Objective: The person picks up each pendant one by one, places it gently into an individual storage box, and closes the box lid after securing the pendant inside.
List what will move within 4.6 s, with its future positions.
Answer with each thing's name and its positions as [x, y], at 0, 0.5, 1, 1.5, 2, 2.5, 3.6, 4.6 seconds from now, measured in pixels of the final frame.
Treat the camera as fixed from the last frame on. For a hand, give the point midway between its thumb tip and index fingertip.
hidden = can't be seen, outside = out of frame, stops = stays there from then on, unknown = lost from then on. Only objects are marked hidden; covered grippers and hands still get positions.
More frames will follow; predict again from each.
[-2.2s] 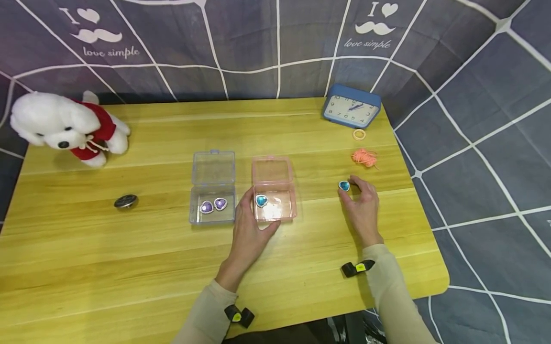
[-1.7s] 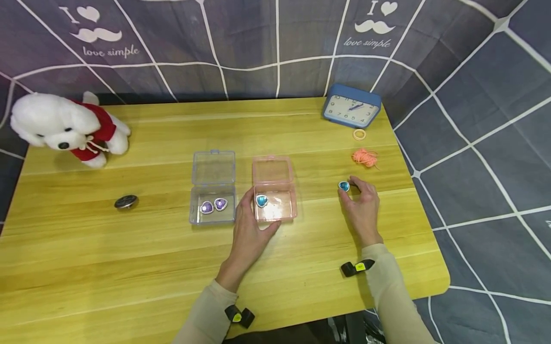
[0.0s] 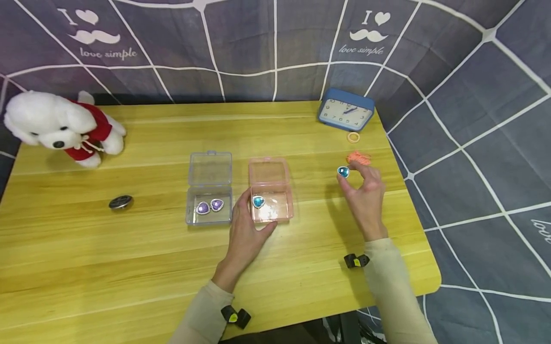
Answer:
blue gem pendant: [343, 172] [323, 178] [306, 186] [286, 193] [278, 198] [277, 199] stops
right hand: [339, 171] [318, 177] [300, 185] [281, 191] [271, 197] [270, 198] [272, 195] [279, 174]

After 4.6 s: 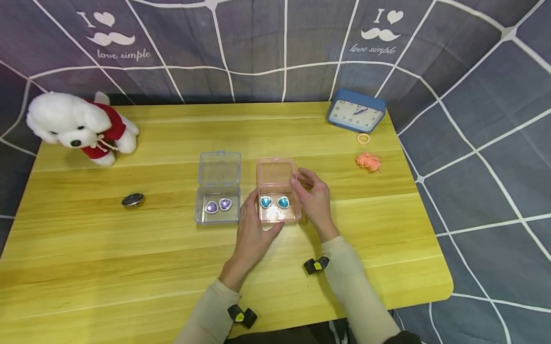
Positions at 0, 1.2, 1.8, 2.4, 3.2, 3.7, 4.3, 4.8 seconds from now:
left hand: [266, 206] [266, 205] [266, 206] [266, 206] [267, 205] [267, 206] [252, 216] [199, 200]
right hand: [289, 174] [291, 186] [279, 201] [279, 201] [278, 201] [275, 199] [250, 170] [234, 157]

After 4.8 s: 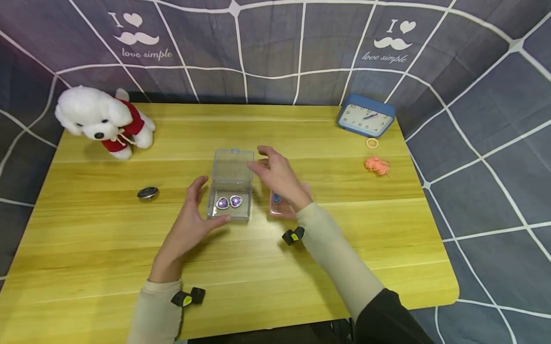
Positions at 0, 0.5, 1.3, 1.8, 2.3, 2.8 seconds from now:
right hand: [248, 154] [244, 154] [243, 151] [237, 180] [231, 201] [229, 200]

